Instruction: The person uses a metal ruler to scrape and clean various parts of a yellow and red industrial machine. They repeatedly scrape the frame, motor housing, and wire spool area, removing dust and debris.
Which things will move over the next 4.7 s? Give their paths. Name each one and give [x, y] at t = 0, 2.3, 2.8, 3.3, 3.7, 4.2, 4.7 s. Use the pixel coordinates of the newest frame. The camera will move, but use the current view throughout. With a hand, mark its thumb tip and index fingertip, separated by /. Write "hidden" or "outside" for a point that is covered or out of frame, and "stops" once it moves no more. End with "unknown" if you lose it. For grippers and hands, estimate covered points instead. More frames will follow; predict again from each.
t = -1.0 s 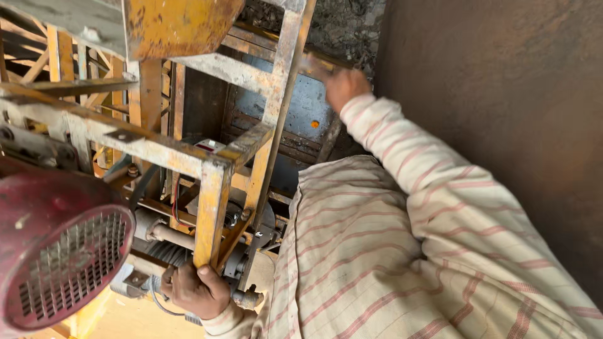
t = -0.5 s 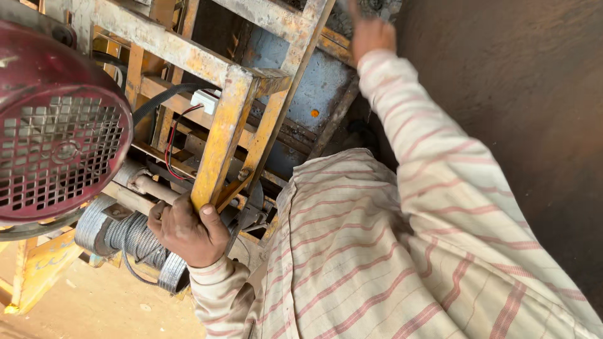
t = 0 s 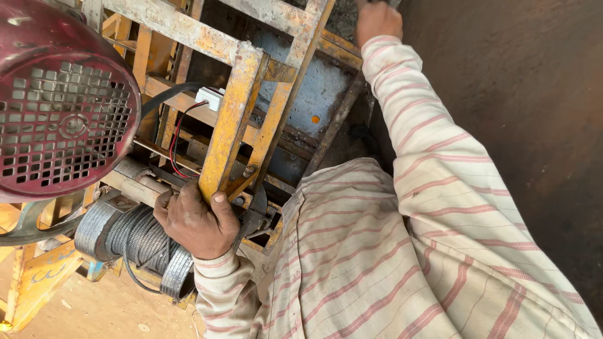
left hand: [216, 189]/[203, 184] [219, 190]/[205, 200] [228, 192]/[200, 176] [190, 331]/[173, 316] [202, 335]/[192, 328] [221, 321]/[210, 316] [228, 312]/[218, 306]
right hand: [365, 3]/outside outside [332, 101]/[305, 70] [331, 90]/[315, 51] [318, 138]/[291, 114] [333, 100]/[305, 76] [346, 71]/[326, 33]

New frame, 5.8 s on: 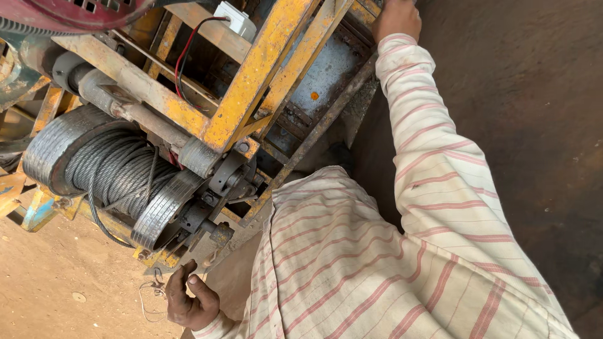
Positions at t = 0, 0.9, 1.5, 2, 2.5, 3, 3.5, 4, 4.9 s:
metal ruler: hidden hidden hidden hidden [241, 191] [247, 180] [222, 211] [281, 157] [298, 155]
left hand: [191, 274]/[182, 266] [196, 288]/[190, 281] [199, 290]/[192, 285] [193, 293]/[186, 290] [181, 299]/[176, 296] [188, 303]/[180, 301] [180, 312]/[170, 313] [179, 304]/[171, 305] [225, 276]/[223, 273]
right hand: [385, 10]/outside [310, 135]/[283, 112] [296, 150]/[267, 132] [282, 159]/[256, 144] [261, 191]/[231, 186] [262, 182]/[237, 173] [242, 211]/[208, 211] [290, 164]/[289, 159] [254, 153]/[253, 152]

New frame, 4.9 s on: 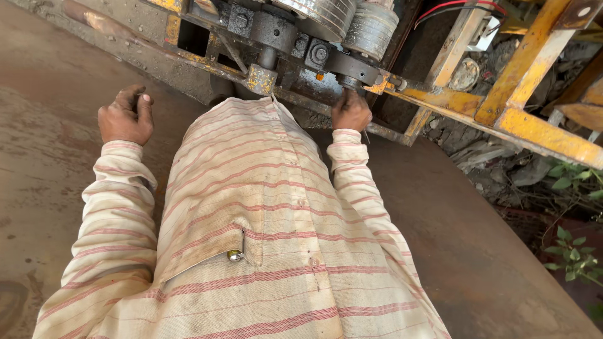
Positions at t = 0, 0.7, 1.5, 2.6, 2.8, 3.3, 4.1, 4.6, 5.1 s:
metal ruler: [364, 132] [364, 116] hidden hidden hidden [259, 51] [298, 93] [337, 96] [313, 81]
left hand: [148, 86]/[146, 79] [157, 103]/[154, 97] [116, 70]/[112, 62] [96, 77]/[89, 68] [94, 80]/[88, 72] [106, 78]/[100, 67] [124, 91]/[116, 81] [153, 95]/[145, 78] [137, 97]/[125, 82]
right hand: [345, 79]/[345, 78] [330, 65]/[332, 69] [296, 67]/[292, 49] [251, 61]/[258, 39] [265, 66]/[270, 58] [257, 70]/[263, 77] [297, 99]/[301, 85] [345, 110]/[344, 92] [318, 97]/[315, 76]

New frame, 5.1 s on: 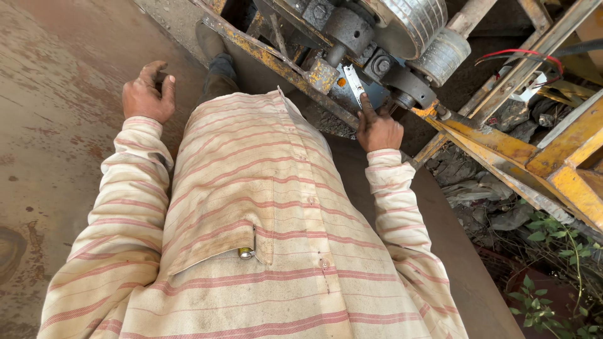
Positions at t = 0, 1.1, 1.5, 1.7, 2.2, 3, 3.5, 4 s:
metal ruler: [356, 88] [316, 45] [290, 27] [281, 46] [317, 82] [352, 117] [357, 127] [394, 174]
left hand: [180, 59]/[172, 41] [148, 55]/[136, 39] [142, 47]/[130, 33] [148, 45]/[137, 29] [162, 61]/[153, 44] [145, 70]/[132, 38] [160, 68]/[147, 38] outside
right hand: [357, 105]/[360, 83] [327, 84]/[332, 68] [293, 45]/[296, 12] [295, 66]/[278, 33] [331, 98]/[327, 76] [342, 138]/[355, 126] [347, 138]/[353, 144] [386, 169]/[397, 168]

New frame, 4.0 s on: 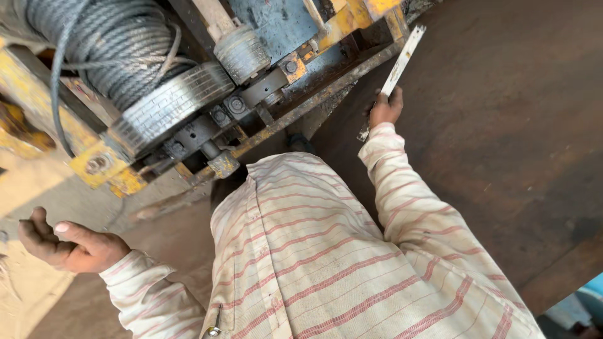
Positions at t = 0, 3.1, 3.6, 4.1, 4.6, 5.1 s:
metal ruler: [394, 78] hidden [237, 113] [215, 124] [232, 117] [218, 126]
left hand: [57, 217]/[13, 216] [178, 88]/[145, 29] [192, 82]/[164, 25] [192, 80]/[168, 27] [193, 82]/[166, 34] [181, 83]/[154, 38]

